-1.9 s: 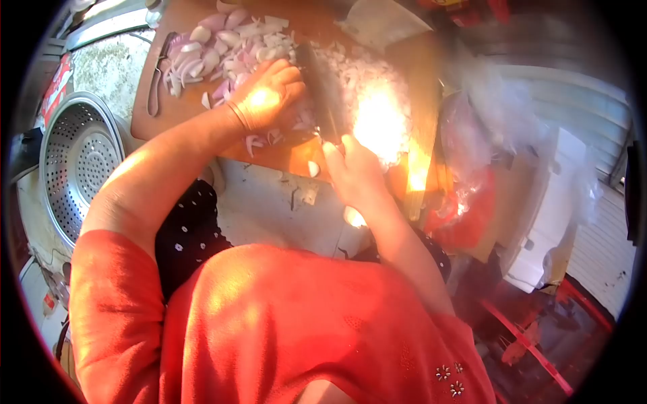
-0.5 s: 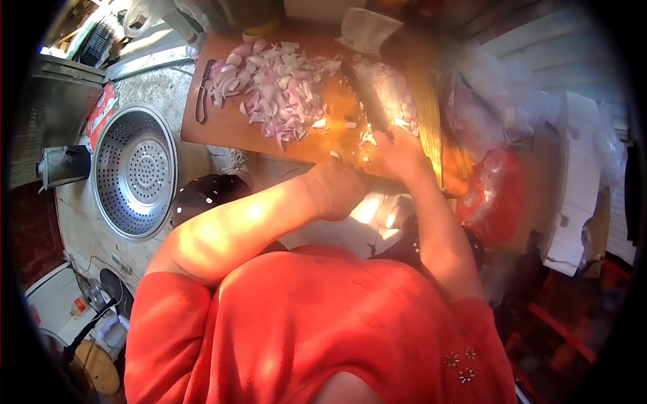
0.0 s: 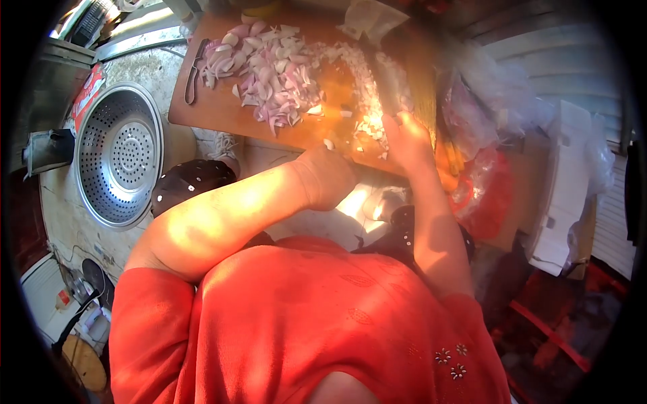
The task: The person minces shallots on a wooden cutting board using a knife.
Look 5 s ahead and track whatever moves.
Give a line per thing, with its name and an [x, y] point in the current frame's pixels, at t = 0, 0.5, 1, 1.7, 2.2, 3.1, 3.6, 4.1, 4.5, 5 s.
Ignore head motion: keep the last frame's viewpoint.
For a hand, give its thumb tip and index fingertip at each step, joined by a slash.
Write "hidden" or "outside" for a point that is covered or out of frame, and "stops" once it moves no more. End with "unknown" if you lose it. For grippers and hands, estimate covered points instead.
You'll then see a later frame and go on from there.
kitchen knife: [384, 81] [370, 85] [369, 87] [358, 85] [355, 88] [352, 101] [349, 102] [366, 94] [368, 89] [379, 85]
pile of sliced shallots: [265, 71] [265, 71] [265, 71] [265, 71] [265, 71] [274, 63] [270, 64] [275, 58] stops
left hand: [332, 187]/[336, 179] [335, 189]/[344, 186] [336, 197]/[339, 189] [336, 199]/[339, 194] [321, 185]/[327, 181] [301, 104]/[282, 72] [319, 95]/[290, 71] [321, 98]/[327, 68] [349, 82]/[334, 49] [344, 82]/[347, 72]
right hand: [384, 118]/[394, 120] [378, 131]/[389, 132] [380, 127]/[393, 129] [363, 124]/[374, 132] [362, 132]/[370, 141] [359, 143]/[368, 148] [354, 143]/[365, 149] [361, 141]/[368, 149] [364, 137]/[370, 144] [373, 135]/[377, 142]

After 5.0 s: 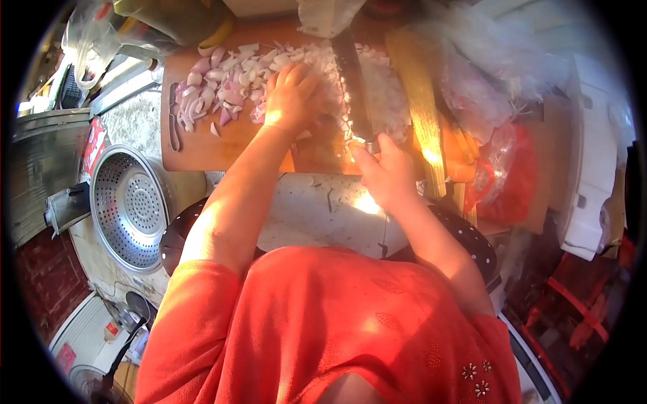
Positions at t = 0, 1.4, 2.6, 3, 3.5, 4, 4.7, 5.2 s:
kitchen knife: [353, 89] [327, 78] [307, 84] [305, 93] [339, 75] [322, 84] stops
pile of sliced shallots: [246, 81] [227, 86] [226, 84] [227, 81] [227, 82] [223, 83] [218, 85] [218, 88]
left hand: [319, 91]/[319, 79] [303, 95]/[299, 84] [294, 99]/[294, 91] [291, 106]/[285, 89] [302, 116]/[292, 89] [298, 111]/[292, 90] [294, 112]/[288, 90] [289, 121]/[283, 97]
right hand: [356, 151]/[365, 154] [338, 127]/[353, 135] [327, 129]/[343, 134] [323, 134]/[339, 137] [345, 123]/[361, 131] [339, 130]/[355, 138] [342, 122]/[358, 131] [336, 131]/[354, 138]

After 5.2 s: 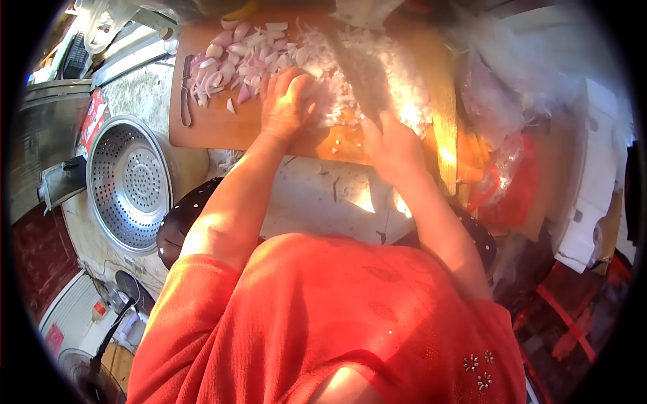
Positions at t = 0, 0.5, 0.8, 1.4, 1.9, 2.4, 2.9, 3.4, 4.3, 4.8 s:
kitchen knife: [359, 73] [338, 80] [336, 80] [326, 83] [350, 72] [344, 82] [332, 75] [331, 89] [359, 71] [352, 84]
left hand: [311, 105]/[310, 80] [312, 102]/[310, 78] [312, 103]/[311, 79] [312, 100]/[310, 80] [318, 88]/[314, 62] [316, 96]/[315, 79] [317, 97]/[315, 84] [313, 104]/[305, 84] [335, 94]/[332, 75] [331, 95]/[330, 86]
right hand: [366, 120]/[379, 130] [357, 126]/[370, 134] [354, 125]/[366, 133] [350, 129]/[363, 134] [363, 119]/[374, 130] [358, 129]/[369, 137] [353, 126]/[365, 135] [352, 134]/[364, 139] [376, 128]/[385, 136] [368, 131]/[379, 140]

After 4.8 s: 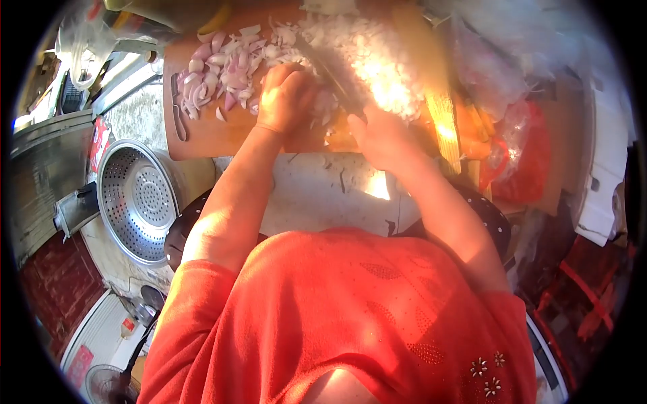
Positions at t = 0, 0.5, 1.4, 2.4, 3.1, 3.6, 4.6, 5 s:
kitchen knife: [329, 73] [317, 74] [306, 90] [328, 65] [307, 82] [328, 83] [360, 68] [360, 65]
pile of sliced shallots: [226, 69] [224, 68] [223, 71] [220, 70] [224, 69] [227, 68] [231, 73] [246, 77]
left hand: [313, 87]/[310, 79] [303, 91]/[302, 84] [288, 101]/[284, 92] [302, 107]/[287, 92] [303, 107]/[288, 91] [303, 108]/[290, 89] [294, 77]/[290, 59] [324, 130]/[330, 119]
right hand: [352, 117]/[367, 125] [342, 118]/[359, 123] [330, 128]/[347, 132] [350, 118]/[367, 120] [342, 125]/[358, 131] [352, 125]/[365, 129] [377, 122]/[388, 126] [378, 116]/[389, 122]

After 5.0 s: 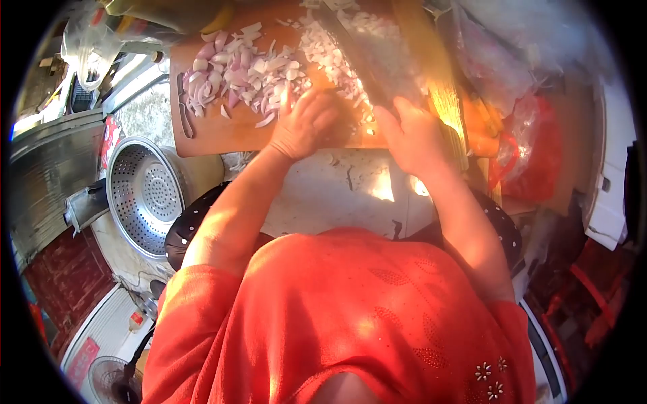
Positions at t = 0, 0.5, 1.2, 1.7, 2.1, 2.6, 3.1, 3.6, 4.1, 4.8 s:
kitchen knife: [358, 59] [329, 64] [306, 63] [301, 61] [297, 63] [286, 75] [292, 81] [312, 63] [304, 67] [299, 75]
pile of sliced shallots: [248, 75] [232, 66] [217, 69] stops
left hand: [327, 126]/[333, 115] [295, 83]/[280, 58] [291, 74]/[277, 47] [286, 80]/[278, 66] [284, 77]/[278, 69] [284, 88]/[272, 76] [287, 106]/[275, 75] [299, 89]/[292, 61] [294, 85]/[291, 71] [292, 90]/[288, 80]
right hand: [377, 109]/[391, 116] [357, 117]/[372, 120] [326, 111]/[340, 116] [327, 111]/[340, 116] [322, 111]/[337, 120] [317, 118]/[336, 124] [318, 123]/[336, 127] [338, 108]/[353, 114] [330, 114]/[346, 119] [325, 120]/[343, 126]

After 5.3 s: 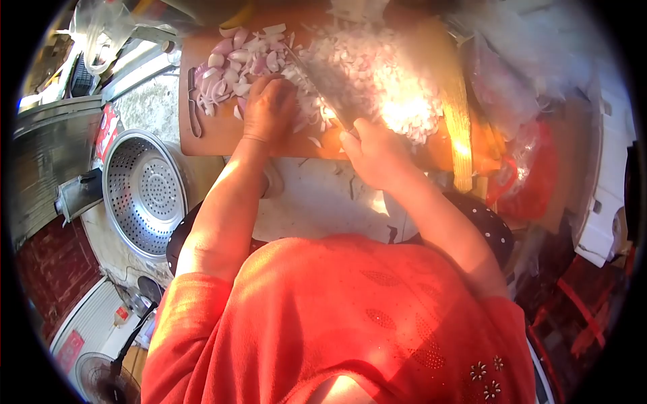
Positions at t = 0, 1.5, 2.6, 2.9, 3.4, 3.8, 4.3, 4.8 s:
kitchen knife: [320, 87] [298, 103] [303, 110] [302, 115] [296, 118] [282, 125] [293, 138] [291, 105]
left hand: [290, 93]/[290, 85] [286, 114]/[262, 89] [298, 124]/[287, 115] [294, 123]/[287, 120] [283, 127]/[275, 121] [278, 127]/[273, 126] [272, 131]/[266, 133] [263, 117]/[259, 111]
right hand: [344, 134]/[360, 141] [330, 143]/[346, 145] [335, 150]/[350, 153] [332, 153]/[347, 155] [327, 155]/[342, 155] [323, 162]/[338, 162] [323, 165]/[338, 165] [326, 145]/[341, 147]

